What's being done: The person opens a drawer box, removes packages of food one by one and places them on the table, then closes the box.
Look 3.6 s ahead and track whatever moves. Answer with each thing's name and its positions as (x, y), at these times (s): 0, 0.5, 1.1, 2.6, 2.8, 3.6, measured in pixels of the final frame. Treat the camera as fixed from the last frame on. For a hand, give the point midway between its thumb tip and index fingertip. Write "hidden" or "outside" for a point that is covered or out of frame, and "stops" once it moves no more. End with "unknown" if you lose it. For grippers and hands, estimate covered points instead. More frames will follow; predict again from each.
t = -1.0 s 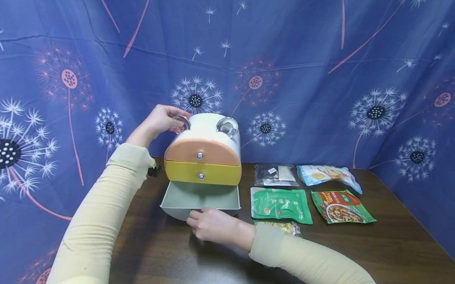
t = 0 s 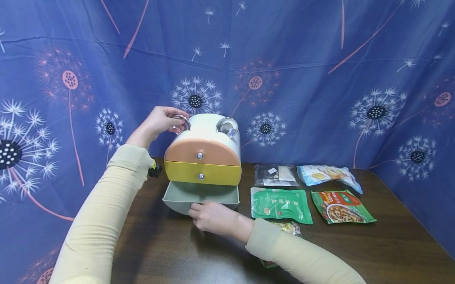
green drawer: (201, 198) (201, 195) (202, 193) (194, 189) stops
right hand: (201, 222) (201, 214) (202, 208) (203, 200) stops

